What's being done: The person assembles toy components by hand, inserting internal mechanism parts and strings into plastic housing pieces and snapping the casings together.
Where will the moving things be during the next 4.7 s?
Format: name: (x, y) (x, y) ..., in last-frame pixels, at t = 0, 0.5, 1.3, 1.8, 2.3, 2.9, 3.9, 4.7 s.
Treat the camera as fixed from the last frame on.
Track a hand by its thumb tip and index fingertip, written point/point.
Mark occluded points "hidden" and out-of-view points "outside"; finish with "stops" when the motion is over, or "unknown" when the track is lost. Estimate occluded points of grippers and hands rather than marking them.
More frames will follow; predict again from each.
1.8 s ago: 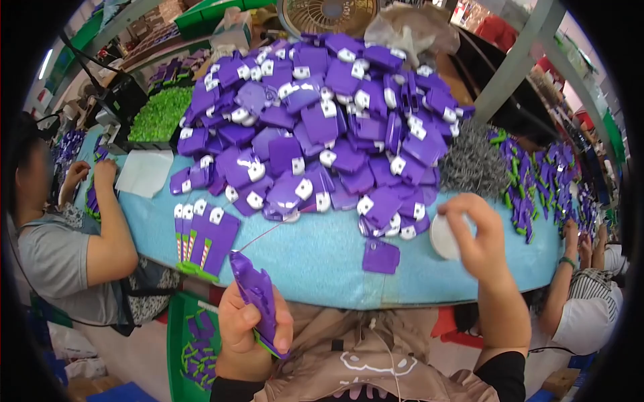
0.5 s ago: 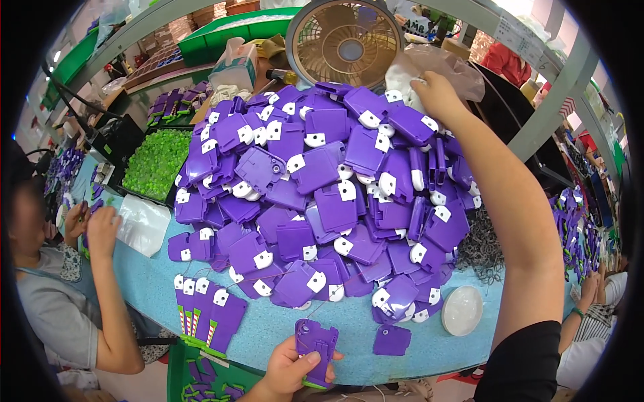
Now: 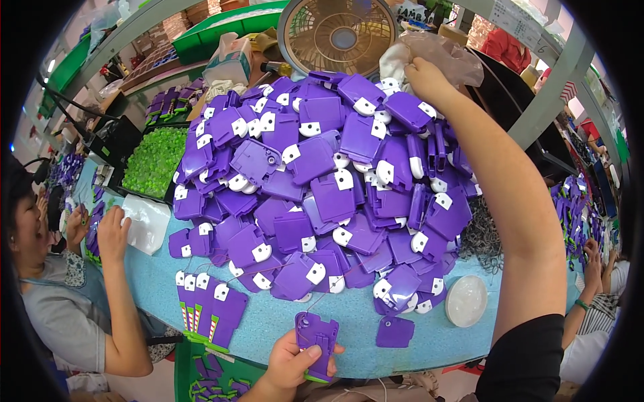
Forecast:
purple toy housing half with green-tipped insert: (316, 344) (309, 341) (371, 369) (376, 373) (380, 367) (400, 368) (404, 386) (391, 358)
purple casing cover half: (394, 333) (394, 333) (394, 333) (394, 333) (394, 333) (394, 333) (394, 333) (400, 373)
off-white cloth: (394, 64) (415, 75) (466, 115) hidden hidden hidden hidden hidden
small metal torsion spring: hidden hidden (507, 253) (508, 298) (473, 308) (476, 338) (414, 377) hidden
left hand: (315, 350)/(326, 338) (307, 345)/(313, 327) (363, 372)/(366, 358) (375, 377)/(378, 359) (381, 376)/(384, 361) (401, 381)/(408, 367) (402, 399)/(407, 387) (383, 384)/(394, 352)
right hand: (404, 67)/(408, 69) (420, 72)/(421, 73) (508, 259)/(510, 259) (514, 303)/(511, 302) (480, 311)/(483, 303) (476, 340)/(481, 334) (423, 376)/(423, 355) (407, 374)/(415, 360)

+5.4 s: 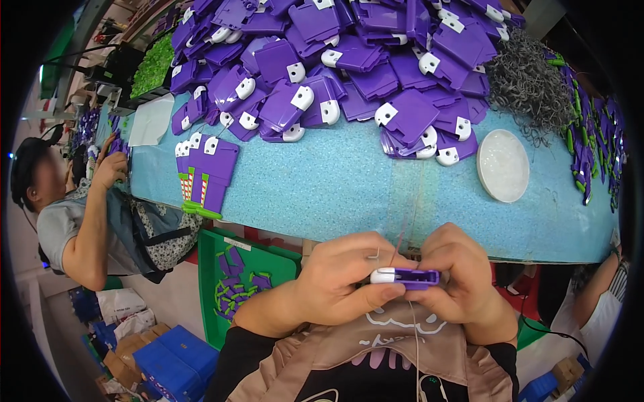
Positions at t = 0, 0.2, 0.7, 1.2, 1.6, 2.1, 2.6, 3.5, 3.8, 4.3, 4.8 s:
purple toy housing half with green-tipped insert: (404, 274) (382, 265) (380, 255) (368, 253) (390, 276) (286, 197) (212, 178) stops
purple casing cover half: (404, 283) (382, 274) (380, 255) (366, 248) (389, 259) (282, 184) (216, 162) stops
purple toy housing half with white corner: (409, 116) (409, 116) (409, 116) (409, 116) (409, 116) (409, 116) (385, 158) (352, 231) (392, 257) (441, 247) (421, 344)
purple casing cover half: hidden hidden hidden hidden hidden hidden (388, 156) (400, 197) stops
purple green-tipped insert with string: hidden hidden hidden hidden hidden hidden hidden hidden (588, 210) (422, 293) (382, 332)
left hand: (398, 300)/(409, 257) (381, 276)/(386, 247) (373, 262)/(376, 239) (361, 257)/(358, 227) (363, 252)/(387, 233) (281, 181)/(276, 179) (334, 201)/(311, 154) (346, 249)/(324, 175) (379, 256)/(400, 228) (429, 262)/(442, 233) (404, 357)/(430, 347)
right hand: (402, 303)/(422, 275) (398, 293)/(415, 270) (395, 290)/(410, 289) (390, 292)/(404, 289) (388, 315)/(424, 211) (381, 245)/(395, 164) (402, 180)/(411, 152) (528, 182)/(540, 159) (583, 219)/(586, 216) (443, 296)/(445, 280) (449, 199)/(444, 178)

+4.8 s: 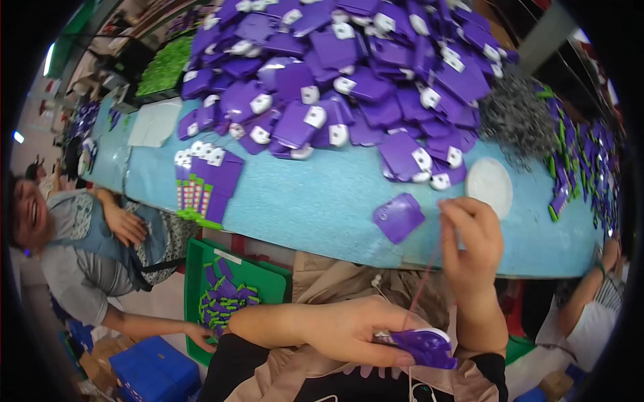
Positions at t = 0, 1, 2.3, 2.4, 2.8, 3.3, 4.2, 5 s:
purple toy housing half with white corner: (425, 347) (455, 277) (428, 289) (429, 292) (430, 287) (431, 288) (432, 288) (422, 273)
purple green-tipped insert with string: (386, 339) hidden (397, 306) (398, 309) (399, 307) (400, 308) (412, 310) (385, 300)
left hand: (407, 361)/(430, 352) (443, 307)/(439, 297) (419, 315)/(430, 284) (417, 318)/(430, 286) (417, 313)/(431, 282) (418, 312)/(432, 283) (423, 313)/(434, 277) (413, 314)/(425, 283)
right hand: (448, 225)/(447, 206) (501, 269)/(512, 253) (443, 284)/(459, 282) (442, 284)/(458, 282) (442, 283)/(460, 280) (443, 281)/(461, 282) (445, 275)/(464, 278) (449, 281)/(460, 268)

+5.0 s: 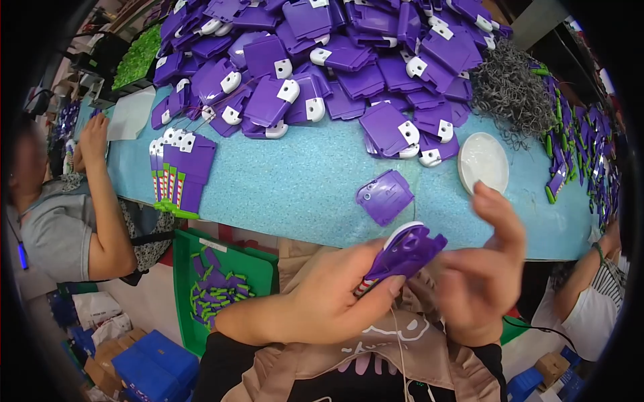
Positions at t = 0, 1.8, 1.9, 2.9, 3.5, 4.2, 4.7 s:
purple toy housing half with white corner: (408, 252) (383, 241) (384, 241) (381, 236) (417, 238) (410, 252) (408, 274)
purple green-tipped insert with string: (366, 286) (363, 284) (366, 287) (363, 281) (384, 268) (382, 274) (371, 292)
small metal torsion spring: hidden (526, 177) (538, 175) (523, 176) (482, 222) (423, 234) hidden
left hand: (399, 301)/(411, 265) (379, 268)/(387, 242) (379, 267)/(387, 242) (378, 262)/(384, 238) (411, 263)/(419, 249) (399, 279)/(408, 261) (395, 292)/(406, 271)
right hand: (437, 263)/(450, 248) (533, 181)/(532, 186) (542, 175)/(542, 179) (527, 180)/(530, 183) (482, 230)/(488, 224) (430, 235)/(440, 217) (442, 256)/(424, 204)

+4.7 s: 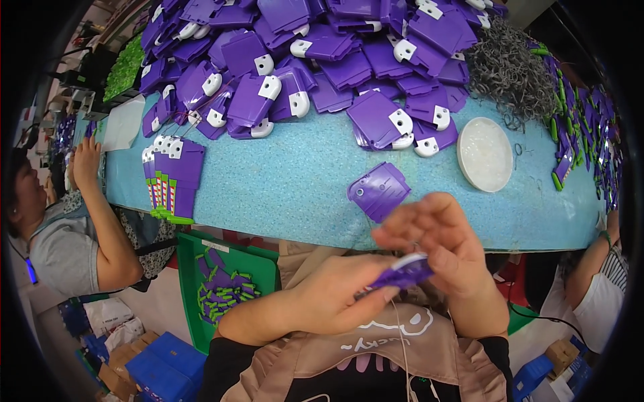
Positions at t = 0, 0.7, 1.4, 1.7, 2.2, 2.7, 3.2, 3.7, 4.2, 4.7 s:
purple toy housing half with white corner: (404, 272) (392, 235) (364, 245) (376, 247) (318, 223) (190, 171) stops
purple casing cover half: (378, 191) (394, 246) (364, 255) (375, 244) (318, 213) (193, 156) stops
purple green-tipped insert with string: (367, 290) (363, 279) (379, 288) (387, 292) (328, 262) (184, 198) stops
purple toy housing half with white corner: (378, 119) (378, 119) (378, 119) (378, 119) (378, 119) (353, 205) (343, 219) (353, 226) (376, 246) (387, 281)
purple casing cover half: hidden hidden hidden hidden hidden (352, 205) (335, 212) (369, 177) stops
purple green-tipped insert with string: (562, 168) (562, 168) (562, 168) (562, 168) (562, 168) (562, 168) (562, 168) (569, 168) (551, 212) (362, 324)
left hand: (391, 291)/(403, 268) (383, 282)/(390, 229) (365, 265)/(375, 237) (341, 238)/(373, 218) (293, 205)/(308, 194) (264, 193)/(242, 141) (337, 237)/(315, 172) (335, 243)/(327, 173) (351, 238)/(373, 245) (360, 300)/(377, 282)
right hand: (437, 254)/(418, 198) (402, 248)/(411, 218) (383, 282)/(397, 251) (383, 302)/(400, 212) (364, 274)/(398, 134) (363, 246)/(370, 208) (358, 248)/(354, 223) (555, 180)/(566, 179) (558, 219)/(563, 215) (393, 251)/(389, 221)

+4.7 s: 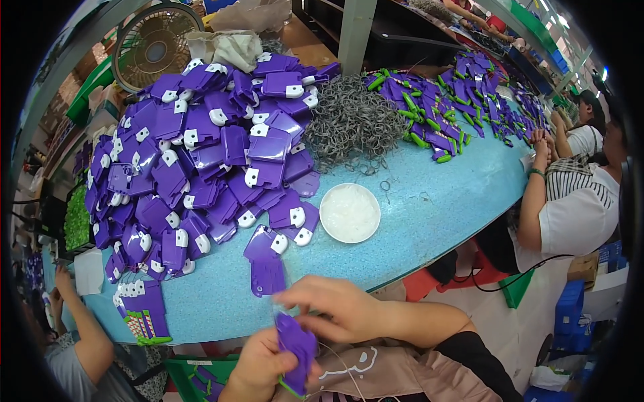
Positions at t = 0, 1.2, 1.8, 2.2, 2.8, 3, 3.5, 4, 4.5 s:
purple toy housing half with white corner: (295, 342) (317, 320) (313, 334) (294, 308) (286, 317) (277, 312) (307, 304) (303, 304) (315, 324)
purple green-tipped insert with string: (297, 375) (310, 345) (303, 356) (288, 338) (281, 346) (277, 344) (299, 331) (297, 332) (310, 343)
small metal torsion spring: (385, 187) (385, 187) (385, 187) (385, 187) (399, 184) (403, 183) (367, 239) (319, 285) hidden
left hand: (287, 360)/(305, 345) (333, 346)/(331, 325) (327, 364)/(333, 348) (308, 334)/(303, 309) (297, 336)/(302, 322) (287, 330)/(291, 313) (316, 323)/(317, 306) (314, 324)/(318, 318) (331, 343)/(334, 333)
right hand: (302, 320)/(280, 303) (334, 303)/(336, 296) (334, 309)/(319, 298) (305, 325)/(302, 312) (376, 208)/(377, 188) (407, 183)/(415, 179) (376, 245)/(373, 239) (329, 297)/(326, 282) (322, 316)/(311, 294)

